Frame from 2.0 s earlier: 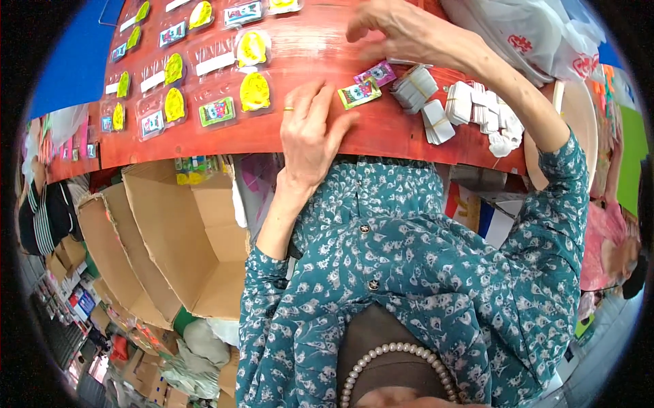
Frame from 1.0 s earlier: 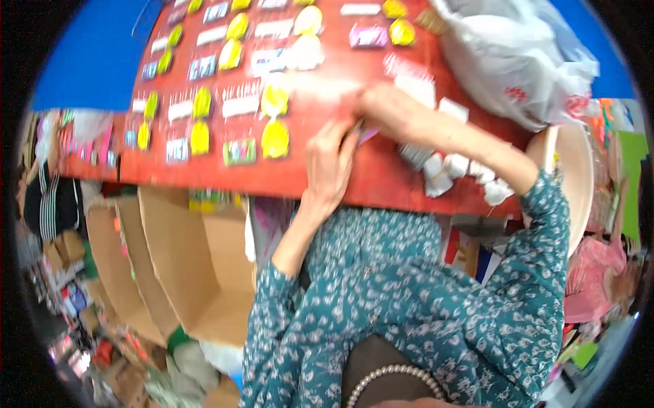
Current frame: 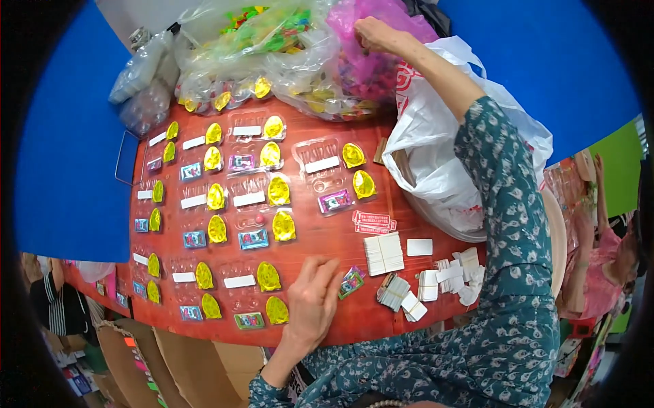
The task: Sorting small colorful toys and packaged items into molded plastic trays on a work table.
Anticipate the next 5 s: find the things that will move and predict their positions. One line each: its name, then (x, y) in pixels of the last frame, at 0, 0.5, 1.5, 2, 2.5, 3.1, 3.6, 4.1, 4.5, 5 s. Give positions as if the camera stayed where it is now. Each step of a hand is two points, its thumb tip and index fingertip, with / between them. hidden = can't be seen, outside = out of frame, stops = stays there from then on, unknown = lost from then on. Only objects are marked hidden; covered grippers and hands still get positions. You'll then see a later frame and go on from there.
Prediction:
pink plastic bag of toy balls: (376, 49) (380, 60) (364, 52) (359, 61) (376, 61) (361, 105) stops
handful of colorful toy balls: hidden hidden hidden hidden (372, 54) (345, 170) (324, 281) (325, 272) (330, 272) (330, 266)
pink toy ball: hidden hidden hidden hidden hidden hidden (361, 211) (337, 222) (333, 203) (329, 183)
black and white toy soccer ball: hidden hidden hidden hidden hidden (338, 176) (317, 291) (319, 282) (324, 282) (325, 276)
red toy ball: hidden hidden hidden hidden hidden (352, 145) (329, 263) (330, 254) (334, 253) (336, 249)
pink and black toy soccer ball: hidden hidden hidden hidden hidden hidden (324, 272) (325, 265) (331, 263) (331, 258)
left hand: (340, 274)/(337, 261) (356, 266)/(355, 255) (384, 43)/(384, 30) (363, 31)/(364, 32) (368, 33)/(373, 29) (341, 137)/(351, 140) (309, 255)/(319, 256) (313, 249)/(319, 248) (318, 248)/(324, 245) (319, 243)/(325, 240)
right hand: (364, 38)/(363, 37) (361, 59)/(354, 53) (397, 39)/(399, 36) (383, 43)/(388, 45) (392, 33)/(392, 39) (376, 102)/(378, 100) (361, 186)/(358, 190) (345, 193)/(342, 198) (341, 168)/(344, 169) (338, 169)/(340, 167)

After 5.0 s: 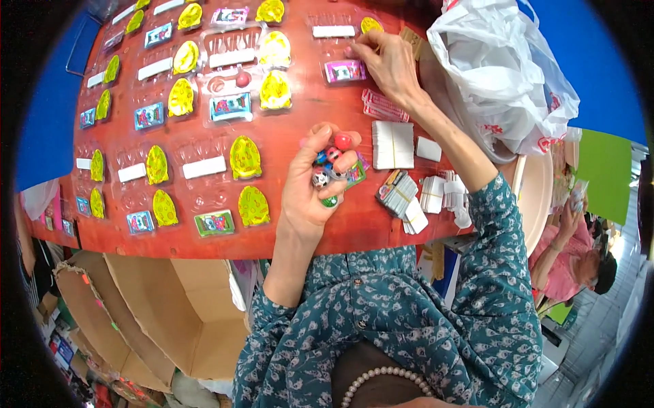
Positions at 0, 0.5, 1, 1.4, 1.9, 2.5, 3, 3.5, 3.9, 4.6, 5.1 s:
handful of colorful toy balls: (330, 165) (318, 160) (303, 162) (324, 170) (304, 219) (293, 249) (306, 240) (310, 225) (298, 178) (309, 156) (306, 154)
pink toy ball: (349, 51) (347, 76) (347, 76) (347, 76) (347, 76) (347, 76) (347, 76) hidden hidden hidden hidden
pink toy ball: (331, 0) (331, 0) (301, 21) (269, 48) (216, 155) (197, 200) stops
black and white toy soccer ball: (320, 180) (307, 176) (292, 177) (311, 186) (288, 240) (276, 271) (292, 261) (302, 244) (293, 196) (304, 170) (312, 157)
red toy ball: (342, 142) (327, 134) (310, 133) (334, 142) (317, 190) (304, 225) (320, 219) (322, 200) (301, 149) (311, 129) hidden
pink and black toy soccer ball: (333, 154) (320, 149) (305, 149) (326, 157) (307, 205) (296, 238) (311, 231) (315, 213) (302, 167) (307, 145) (312, 149)
black and white toy soccer ball: hidden hidden hidden hidden hidden hidden hidden hidden (311, 182) (322, 159) (327, 161)
left hand: (319, 130)/(329, 127) (301, 125)/(313, 119) (291, 125)/(303, 120) (312, 137)/(324, 129) (290, 183)/(303, 178) (285, 218)/(307, 222) (297, 207)/(312, 209) (300, 187)/(317, 189) (278, 140)/(299, 142) (291, 124)/(310, 127) (293, 122)/(310, 131)
right hand: (357, 45)/(359, 45) outside (311, 3)/outside (269, 38)/(274, 42) (221, 141)/(226, 138) (205, 195)/(212, 187) (367, 120)/(355, 102) (337, 78)/(331, 71) (324, 109)/(320, 103) (336, 182)/(334, 166) (321, 183)/(312, 163)

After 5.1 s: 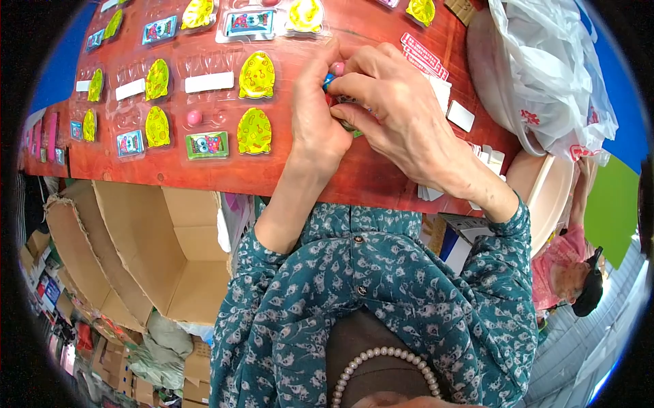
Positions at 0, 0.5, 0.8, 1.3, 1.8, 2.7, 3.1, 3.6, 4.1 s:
handful of colorful toy balls: (332, 80) (342, 94) (344, 91) (339, 86) (338, 87) (337, 81) (290, 99) (231, 115) (149, 198)
black and white toy soccer ball: (342, 78) (360, 60) (361, 47) outside outside outside hidden hidden hidden
red toy ball: hidden hidden hidden (349, 61) (353, 57) (352, 53) outside (250, 9) (218, 36)
yellow toy ball: hidden hidden hidden hidden hidden hidden (297, 64) (233, 72) (140, 172)
pink and black toy soccer ball: (341, 76) (345, 82) (346, 79) (340, 76) (341, 75) (338, 71) (291, 84) (233, 95) (145, 186)
black and white toy soccer ball: (355, 92) (360, 96) (360, 96) (352, 92) (354, 92) (349, 87) (304, 103) (246, 117) (159, 201)
left hand: (324, 43)/(342, 56) (330, 49)/(348, 54) (333, 50)/(347, 51) (330, 50)/(341, 48) (327, 48)/(346, 45) (322, 41)/(333, 43) (265, 54)/(287, 49) (200, 78)/(227, 58) (126, 190)/(127, 163)
right hand: (345, 111)/(339, 86) (369, 49)/(361, 51) (373, 43)/(365, 40) outside outside (350, 27)/(354, 40) outside outside (208, 23)/(231, 23)

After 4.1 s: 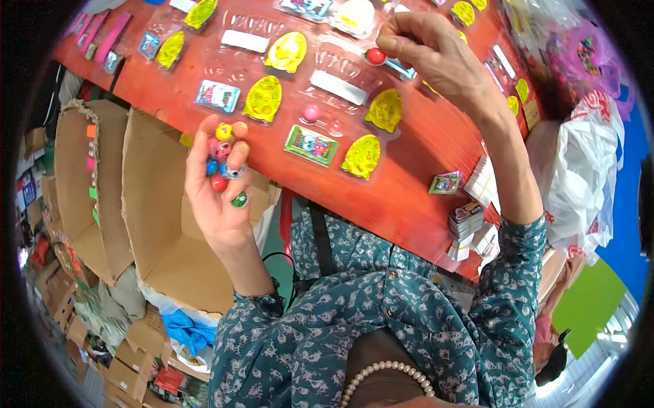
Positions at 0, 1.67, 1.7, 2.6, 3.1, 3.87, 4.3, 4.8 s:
handful of colorful toy balls: (222, 163) (219, 148) (218, 150) (209, 141) (213, 134) (205, 146) (202, 141) (227, 134)
red toy ball: (375, 56) (235, 76) (229, 82) hidden hidden (233, 74) stops
yellow toy ball: (224, 132) (216, 118) (214, 120) (202, 110) (201, 105) hidden hidden (213, 65)
pink and black toy soccer ball: (223, 149) (218, 135) (217, 136) (206, 129) (200, 124) (199, 134) (197, 128) hidden
black and white toy soccer ball: (232, 171) (232, 152) (232, 153) (226, 141) (222, 133) (216, 144) (214, 141) hidden
left hand: (198, 141)/(214, 114) (187, 128)/(205, 106) (186, 129)/(205, 106) (192, 110)/(197, 93) (186, 112)/(189, 91) (182, 124)/(191, 109) (172, 117)/(189, 96) (195, 98)/(211, 90)
right hand: (378, 41)/(390, 52) (238, 67)/(241, 65) (233, 71)/(235, 69) (195, 100)/(204, 103) (191, 98)/(194, 97) (241, 55)/(237, 50) (224, 73)/(218, 68) (227, 112)/(231, 102)

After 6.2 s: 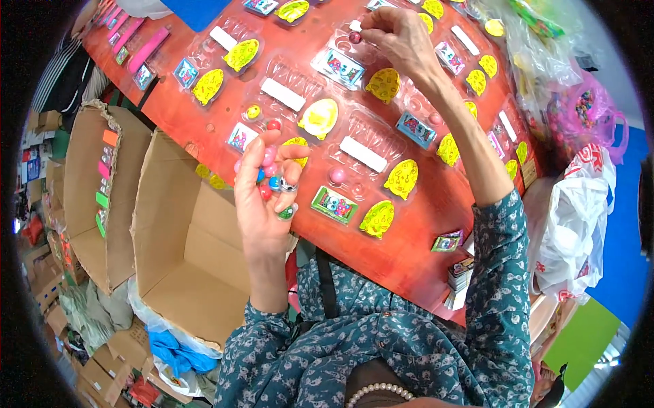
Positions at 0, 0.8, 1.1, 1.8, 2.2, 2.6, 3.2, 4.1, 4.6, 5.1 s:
handful of colorful toy balls: (271, 178) (281, 169) (283, 174) (298, 164) (301, 163) (298, 160) (305, 171) (312, 167) (316, 161) (334, 160)
pink and black toy soccer ball: (355, 37) hidden hidden (343, 46) stops
pink toy ball: hidden (283, 145) (289, 142) (306, 127) (316, 119) (327, 111) hidden hidden hidden hidden
black and white toy soccer ball: (286, 187) (299, 183) (299, 184) (315, 174) (322, 177) (316, 171) (319, 175) (326, 172) (335, 157) (354, 156)
left hand: (253, 144)/(275, 128) (253, 133)/(292, 117) (257, 137)/(287, 117) (273, 126)/(304, 110) (275, 126)/(302, 133) (276, 122)/(319, 108) (294, 130)/(320, 118) (319, 134)/(331, 117) (296, 117)/(326, 114) (327, 122)/(343, 123)
right hand: (363, 30)/(364, 28) (303, 128)/(296, 122) (299, 143)/(294, 145) (314, 133)/(309, 126) (318, 135)/(310, 125) (331, 95)/(336, 111) (384, 44)/(391, 46) (335, 69)/(341, 69) (362, 172)/(357, 158) (375, 193)/(367, 176)

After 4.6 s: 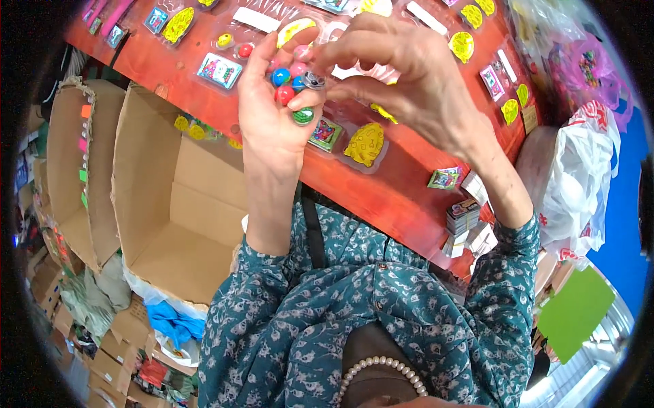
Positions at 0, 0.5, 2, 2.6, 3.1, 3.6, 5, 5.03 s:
handful of colorful toy balls: (291, 82) (312, 80) (351, 103) (340, 91) (330, 84) (352, 95) (322, 87) (319, 87)
black and white toy soccer ball: (314, 79) (334, 71) (349, 75) (433, 33) (403, 23) stops
pink toy ball: hidden hidden hidden (345, 68) (340, 59) hidden (411, 18) (420, 9)
left hand: (268, 37)/(301, 30) (302, 39)/(321, 39) (345, 43)/(368, 42) (332, 48)/(358, 53) (299, 33)/(361, 37) (331, 43)/(361, 60) (303, 38)/(346, 39) (300, 37)/(342, 38)
right hand: (342, 80)/(335, 63) (360, 108)/(349, 85) (372, 83)/(376, 64) (444, 43)/(447, 41) (415, 27)/(424, 30) (375, 75)/(369, 63) (432, 21)/(434, 25) (442, 14)/(440, 17)

